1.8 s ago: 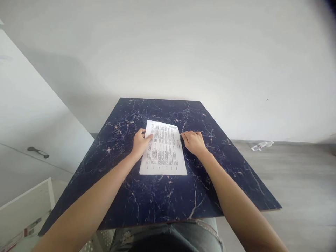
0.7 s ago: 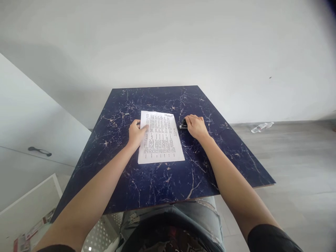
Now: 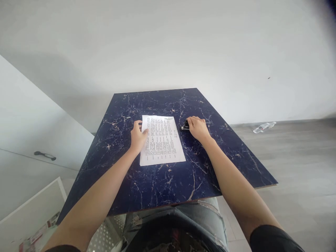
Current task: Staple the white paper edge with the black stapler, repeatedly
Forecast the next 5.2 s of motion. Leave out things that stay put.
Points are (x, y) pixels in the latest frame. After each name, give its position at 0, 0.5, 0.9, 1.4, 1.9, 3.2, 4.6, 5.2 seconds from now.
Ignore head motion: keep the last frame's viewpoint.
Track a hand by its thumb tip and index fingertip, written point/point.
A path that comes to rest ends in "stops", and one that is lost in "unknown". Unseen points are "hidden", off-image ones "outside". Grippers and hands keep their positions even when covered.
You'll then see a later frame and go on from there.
white printed paper sheets: (161, 139) (161, 140) (161, 140) (158, 138) (157, 129) (158, 128) (162, 138) (162, 138)
black stapler with orange button: (190, 126) (191, 125) (195, 126) (195, 126) (195, 126) (195, 126) (192, 125) (166, 133)
left hand: (147, 130)/(144, 122) (157, 134)/(159, 131) (159, 135)/(152, 125) (145, 131)/(145, 125) (142, 123)/(139, 120) (142, 123)/(139, 120) (131, 124)/(132, 123) (153, 134)/(157, 131)
right hand: (189, 119)/(186, 123) (191, 118)/(188, 123) (188, 122)/(183, 122) (177, 134)/(176, 129) (177, 126)/(178, 122) (177, 126)/(176, 123) (190, 129)/(189, 122) (169, 135)/(164, 127)

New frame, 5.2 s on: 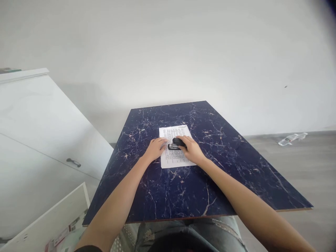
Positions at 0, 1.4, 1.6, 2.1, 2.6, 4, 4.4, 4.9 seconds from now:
black stapler with orange button: (178, 144) (180, 147) (180, 147) (180, 147) (180, 145) (179, 137) (180, 139) (179, 143)
small silver staple strip: hidden hidden hidden hidden hidden (155, 141) (156, 142) (169, 142)
left hand: (165, 145)/(169, 142) (170, 153)/(170, 148) (169, 153)/(171, 148) (168, 152)/(168, 152) (150, 133)/(154, 133) (151, 137)/(156, 136) (158, 138)/(157, 140) (169, 145)/(169, 140)
right hand: (180, 146)/(176, 138) (187, 142)/(184, 142) (186, 141)/(184, 144) (186, 141)/(185, 144) (184, 147)/(184, 142) (187, 140)/(186, 135) (182, 142)/(186, 141) (179, 148)/(183, 145)

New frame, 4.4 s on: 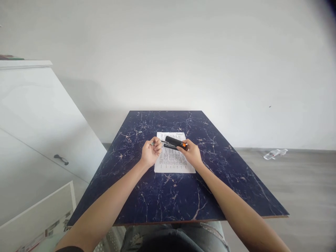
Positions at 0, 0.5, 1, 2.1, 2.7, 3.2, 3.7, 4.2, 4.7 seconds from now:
small silver staple strip: (152, 145) (165, 146) hidden (199, 137) stops
small silver staple strip: hidden hidden hidden (141, 132) (140, 132) (137, 133) (153, 136) (156, 143) (159, 145)
left hand: (156, 140)/(155, 142) (167, 148)/(166, 143) (174, 158)/(170, 151) (141, 139)/(140, 134) (141, 134)/(141, 130) (141, 134)/(142, 132) (151, 137)/(153, 134) (157, 144)/(159, 141) (159, 147)/(161, 145)
right hand: (178, 147)/(182, 146) (174, 152)/(179, 150) (174, 158)/(170, 153) (200, 143)/(200, 143) (199, 143)/(198, 142) (198, 144)/(197, 144) (186, 147)/(185, 146) (175, 153)/(173, 146) (176, 153)/(174, 147)

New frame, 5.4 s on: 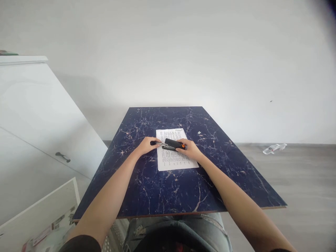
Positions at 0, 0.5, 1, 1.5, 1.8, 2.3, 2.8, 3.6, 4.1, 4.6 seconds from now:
white printed paper sheets: (175, 148) (175, 148) (175, 148) (175, 148) (175, 148) (175, 148) (175, 148) (175, 148) (177, 150) (188, 157)
black stapler with orange button: (174, 145) (174, 145) (174, 145) (174, 144) (174, 144) (175, 145) (175, 146) (174, 146) (176, 146) (186, 154)
left hand: (160, 145)/(162, 143) (161, 145)/(162, 143) (160, 145)/(162, 143) (160, 145)/(162, 143) (161, 145)/(162, 143) (156, 144)/(157, 140) (162, 146)/(163, 142) (165, 146)/(167, 143) stops
right hand: (177, 149)/(176, 143) (177, 148)/(176, 143) (177, 149)/(176, 143) (178, 148)/(176, 143) (178, 149)/(176, 143) (179, 151)/(177, 142) (179, 151)/(177, 142) (179, 152)/(177, 142) (180, 153)/(177, 142) (193, 163)/(190, 157)

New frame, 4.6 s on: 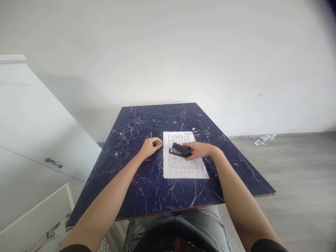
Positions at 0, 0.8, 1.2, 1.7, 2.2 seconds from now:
white printed paper sheets: (182, 154) (211, 153) stops
black stapler with orange button: (181, 150) (212, 150) stops
left hand: (162, 145)/(162, 144) (162, 145)/(163, 144) (162, 143)/(163, 141) (158, 136)/(159, 142) (158, 136)/(154, 144)
right hand: (188, 159)/(185, 153) (218, 158)/(217, 155) (192, 137)/(191, 137) (162, 151)/(163, 153) (162, 153)/(163, 154)

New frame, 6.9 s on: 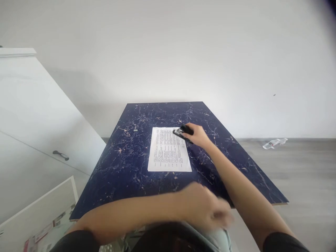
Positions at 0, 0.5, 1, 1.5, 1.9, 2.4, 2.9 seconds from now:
black stapler with orange button: (184, 133) (199, 137) (199, 138) (194, 142) stops
left hand: (232, 221)/(218, 215) (187, 160)/(183, 156) (187, 163)/(185, 160) (183, 153)/(182, 151) (181, 149)/(180, 146) (183, 152)/(183, 149) (184, 153)/(184, 150)
right hand: (183, 134)/(182, 130) (200, 139)/(196, 134) (199, 139)/(194, 134) (195, 144)/(189, 138) (195, 144)/(189, 138) (195, 144)/(188, 138) (193, 143)/(188, 137)

